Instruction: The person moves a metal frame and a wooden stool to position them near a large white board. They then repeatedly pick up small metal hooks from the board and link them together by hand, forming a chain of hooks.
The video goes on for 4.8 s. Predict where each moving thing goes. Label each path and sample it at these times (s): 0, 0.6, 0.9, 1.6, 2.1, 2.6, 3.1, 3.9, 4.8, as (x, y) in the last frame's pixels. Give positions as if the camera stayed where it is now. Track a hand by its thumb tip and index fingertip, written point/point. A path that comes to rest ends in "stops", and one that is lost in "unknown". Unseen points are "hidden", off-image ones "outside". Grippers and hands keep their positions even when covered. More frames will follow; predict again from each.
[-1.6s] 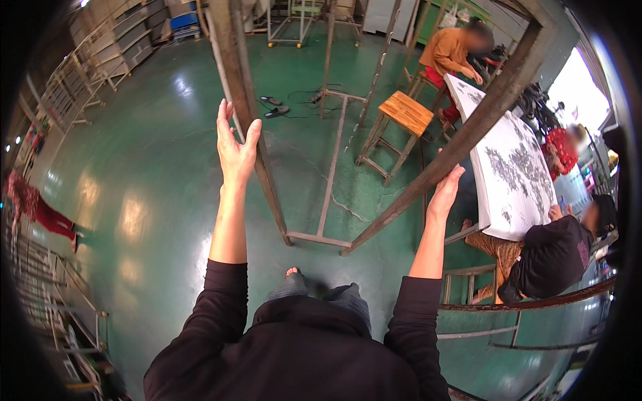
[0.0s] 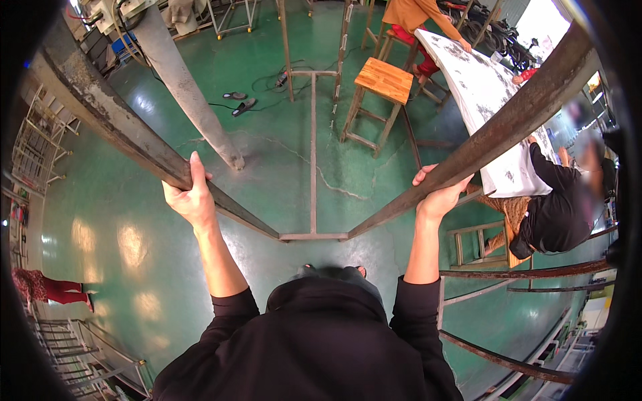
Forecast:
tall metal frame: (313, 140) (343, 144) (282, 61) stops
wooden-top stool: (383, 83) (383, 83) (383, 83) (383, 83) (383, 83) (378, 86) (378, 109) (380, 113) (379, 117)
left hand: (193, 151)/(187, 161) (151, 174)/(133, 170) (235, 283)/(228, 293) (361, 236)/(356, 238) (340, 151)/(337, 159) (335, 66)/(322, 66) outside outside outside
right hand: (474, 174)/(433, 163) (441, 160)/(410, 159) (483, 180)/(464, 187) (419, 111)/(412, 124) (396, 91)/(391, 101) (388, 94)/(388, 97) (378, 109)/(382, 120) stops

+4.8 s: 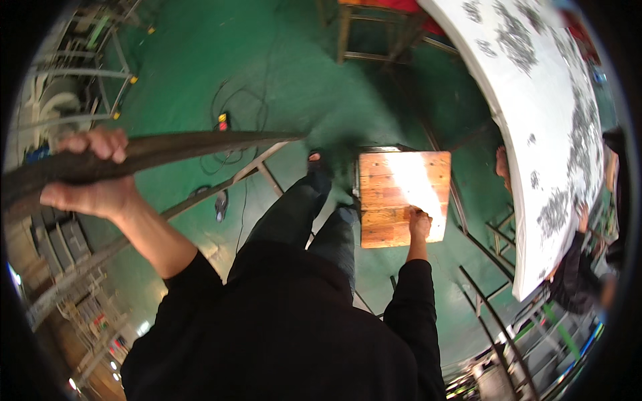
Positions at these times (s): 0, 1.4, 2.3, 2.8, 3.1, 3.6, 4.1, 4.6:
wooden-top stool: (404, 198) (378, 169) (394, 171) (380, 160) (380, 169) (442, 195) stops
left hand: (46, 216)/(81, 146) (398, 224)/(402, 207) (418, 179)/(408, 170) (365, 200)/(350, 204) (369, 209)/(357, 215) (455, 198)/(462, 187) (548, 173)/(557, 165) (554, 197)/(559, 196)
right hand: (408, 208)/(417, 212) (451, 276)/(447, 278) (485, 272)/(483, 271) (484, 278)/(484, 275) (520, 287)/(523, 286) (572, 355)/(571, 358) (567, 238)/(568, 247) (525, 250)/(521, 251)

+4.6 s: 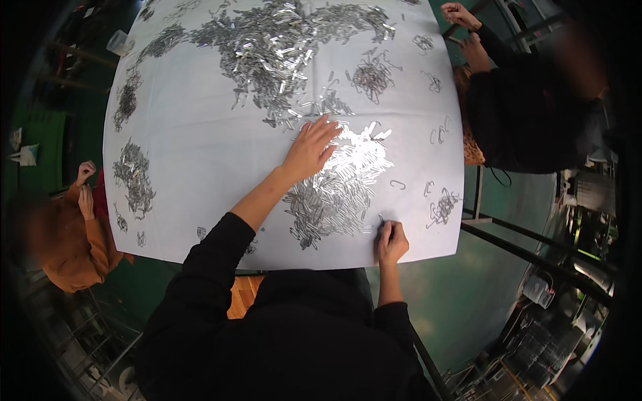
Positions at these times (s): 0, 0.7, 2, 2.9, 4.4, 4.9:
small metal S-hook: (397, 185) (397, 185) (397, 185) (394, 189) (403, 223) (403, 223)
left hand: (333, 147)/(340, 130) (308, 249)/(313, 239) (274, 264)/(276, 254) (276, 245)/(283, 235) (279, 234)/(288, 225) (272, 232)/(280, 225)
right hand: (387, 222)/(386, 226) (383, 209)/(384, 212) (416, 152)/(415, 146) (388, 184)/(394, 182) (447, 210)/(445, 203) (447, 191)/(449, 188)

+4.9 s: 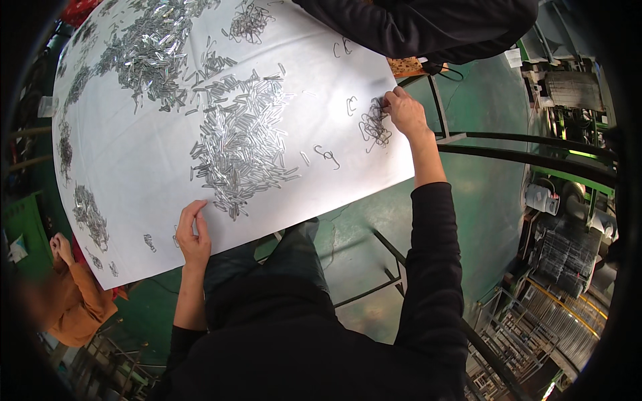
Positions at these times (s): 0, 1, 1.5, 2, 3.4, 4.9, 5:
small metal S-hook: hidden (369, 114) (379, 131) (309, 178) (282, 185) (319, 196) (328, 198)
flat metal clip: hidden hidden hidden hidden (246, 184) (306, 201) (314, 203)
left hand: (197, 214)/(202, 203) (205, 214)/(211, 203) (207, 206)/(214, 198) (158, 235)/(151, 223) (247, 188)/(246, 182) (289, 196)/(288, 186) (294, 180)/(297, 170)
right hand: (386, 107)/(388, 104) (363, 108)/(375, 111) (385, 120)/(381, 120) (313, 174)/(311, 172) (284, 184)/(283, 183) (319, 197)/(316, 196) (328, 199)/(325, 199)

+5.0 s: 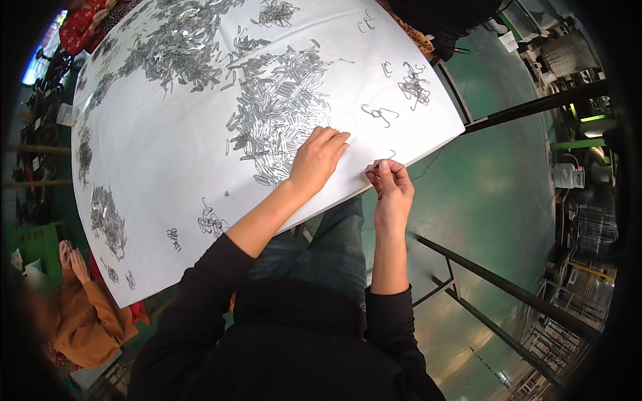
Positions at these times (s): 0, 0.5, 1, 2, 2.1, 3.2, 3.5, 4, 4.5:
small metal S-hook: (383, 160) (358, 148) (338, 119) hidden hidden (383, 153) (379, 157) (373, 152) hidden
small metal S-hook: (386, 111) (386, 111) (386, 111) (360, 138) (361, 137) (403, 140) (392, 138) (383, 127) (381, 119)
flat metal clip: (369, 169) (353, 165) hidden hidden hidden hidden hidden hidden hidden
flat metal clip: (345, 138) (357, 133) (339, 112) (346, 147) (346, 147) (391, 147) (384, 148) (376, 142) hidden
flat metal clip: hidden hidden hidden hidden hidden hidden (358, 111) (381, 105) (379, 105)
left hand: (343, 149)/(345, 137) (353, 132)/(353, 128) (336, 115)/(338, 108) (337, 156)/(336, 136) (339, 156)/(336, 136) (346, 130)/(356, 120) (348, 122)/(356, 113) (377, 109)/(376, 106) (373, 111)/(373, 104)
right hand: (383, 161)/(380, 163) (360, 154)/(363, 156) (369, 129)/(371, 123) (355, 147)/(355, 145) (357, 147)/(358, 145) (397, 146)/(398, 145) (389, 144)/(389, 145) (379, 137)/(379, 141) (374, 131)/(378, 132)

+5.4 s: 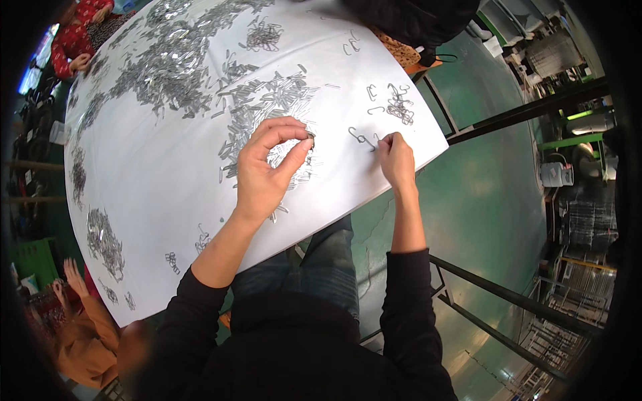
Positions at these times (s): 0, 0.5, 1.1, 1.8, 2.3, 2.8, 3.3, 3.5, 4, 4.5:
small metal S-hook: hidden hidden (358, 242) (346, 255) hidden hidden hidden hidden hidden hidden
small metal S-hook: (311, 143) (342, 188) (374, 239) hidden hidden hidden hidden hidden hidden hidden
small metal S-hook: (379, 140) (340, 187) (393, 233) (385, 250) (377, 251) (354, 244) hidden hidden hidden hidden
flat metal clip: (310, 135) (328, 187) (381, 237) hidden hidden hidden hidden hidden hidden hidden
flat metal clip: hidden hidden hidden (336, 146) (328, 152) (357, 232) (369, 245) (366, 241) (354, 238) (354, 249)
left hand: (308, 146)/(305, 137) (321, 196)/(321, 186) (309, 168)/(309, 160) (326, 164)/(326, 158) (323, 155)/(325, 151) (354, 230)/(362, 221) (361, 250)/(368, 241) (359, 246)/(366, 239) (349, 239)/(356, 235) (347, 252)/(355, 245)
right hand: (378, 142)/(381, 141) (339, 193)/(342, 190) (382, 241)/(385, 236) (380, 252)/(380, 253) (367, 253)/(369, 254) (351, 249)/(356, 247) (371, 260)/(390, 263) (404, 353)/(418, 373) (403, 379)/(426, 386) (386, 137)/(396, 120)

